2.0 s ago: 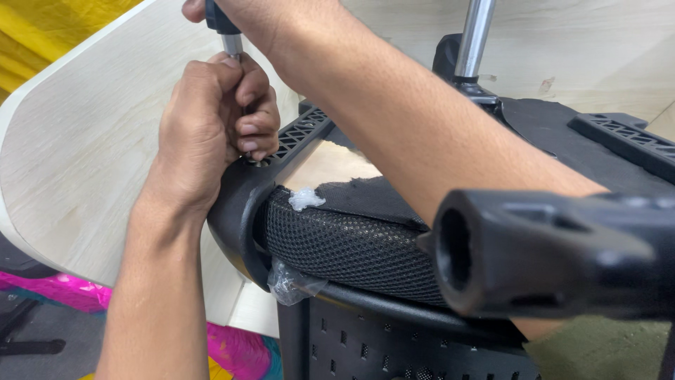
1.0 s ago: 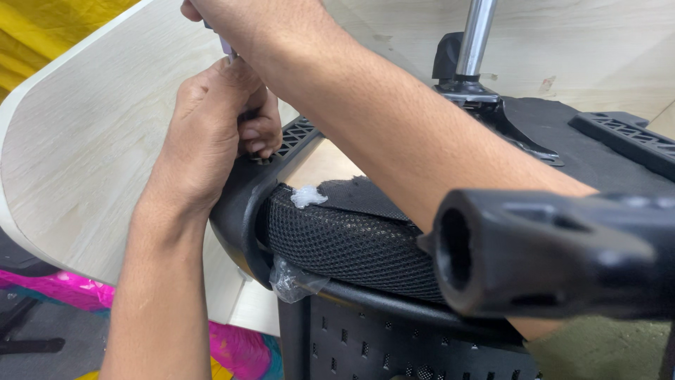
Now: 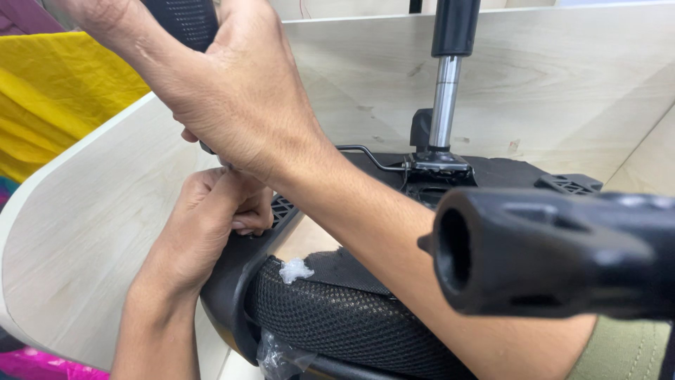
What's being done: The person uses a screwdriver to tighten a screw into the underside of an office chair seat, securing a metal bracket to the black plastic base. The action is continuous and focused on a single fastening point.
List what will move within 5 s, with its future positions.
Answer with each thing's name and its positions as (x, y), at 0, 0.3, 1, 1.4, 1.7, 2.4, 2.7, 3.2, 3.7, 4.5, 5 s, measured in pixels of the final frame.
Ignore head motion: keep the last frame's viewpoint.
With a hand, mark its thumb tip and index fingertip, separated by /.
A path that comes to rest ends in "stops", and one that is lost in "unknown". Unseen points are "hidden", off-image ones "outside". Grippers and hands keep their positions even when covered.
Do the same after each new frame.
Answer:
black-handled screwdriver: (208, 137) (208, 117) (219, 147) (220, 143) (218, 145) (206, 148) (214, 140) (216, 133) (220, 143) stops
left hand: (252, 163)/(241, 219) (251, 165)/(246, 222) (259, 175)/(243, 227) (258, 183)/(249, 228) (264, 180)/(249, 224) (255, 168)/(246, 215) (256, 173)/(244, 215) (256, 170)/(243, 213) (259, 177)/(239, 220) stops
right hand: (77, 7)/(132, 59) (102, 30)/(151, 10) outside/(153, 48) outside/(158, 74) outside/(160, 77) (111, 54)/(129, 59) (145, 14)/(174, 101) (141, 40)/(181, 106) (144, 22)/(172, 87) (142, 31)/(175, 93) (157, 29)/(198, 93)

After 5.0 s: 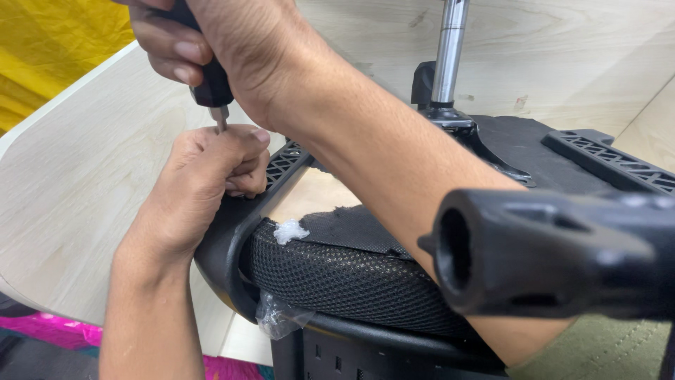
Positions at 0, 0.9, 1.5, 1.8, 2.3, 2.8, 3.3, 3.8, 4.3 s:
black-handled screwdriver: (212, 91) (210, 84) (206, 76) (205, 91) (196, 77) (210, 79) (199, 82) (197, 79) (196, 87)
left hand: (256, 132)/(232, 178) (256, 130)/(232, 184) (245, 121)/(233, 168) (240, 111)/(230, 168) (242, 116)/(231, 167) (251, 124)/(236, 175) (246, 123)/(232, 173) (247, 119)/(231, 170) (251, 129)/(232, 177)
right hand: outside/(178, 31) outside/(163, 39) outside/(161, 21) outside/(150, 40) outside/(156, 34) outside/(160, 32) outside/(150, 35) (122, 18)/(144, 40) outside/(140, 41)

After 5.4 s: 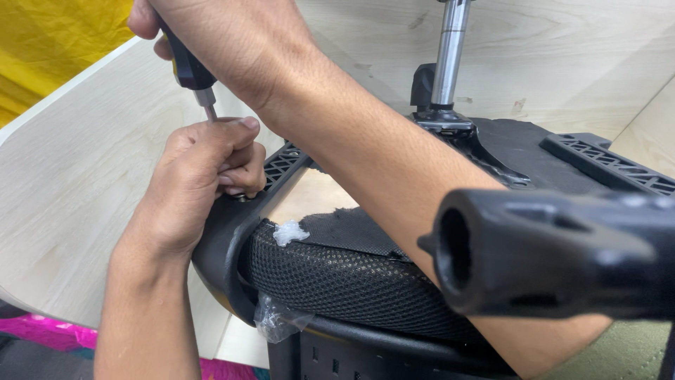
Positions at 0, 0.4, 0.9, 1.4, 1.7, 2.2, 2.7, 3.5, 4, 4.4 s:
black-handled screwdriver: (195, 76) (207, 87) (192, 87) (196, 81) (198, 86) (200, 84) (193, 85) (182, 87) (184, 91) (185, 93)
left hand: (250, 120)/(229, 173) (258, 131)/(231, 183) (247, 119)/(234, 176) (247, 122)/(232, 176) (249, 123)/(234, 176) (253, 124)/(233, 173) (245, 123)/(229, 175) stops
right hand: outside/(148, 43) outside/(166, 26) outside/(148, 47) outside/(133, 39) outside/(161, 68) outside/(165, 67) outside/(139, 66) outside/(114, 44) outside/(113, 51) outside/(119, 58)

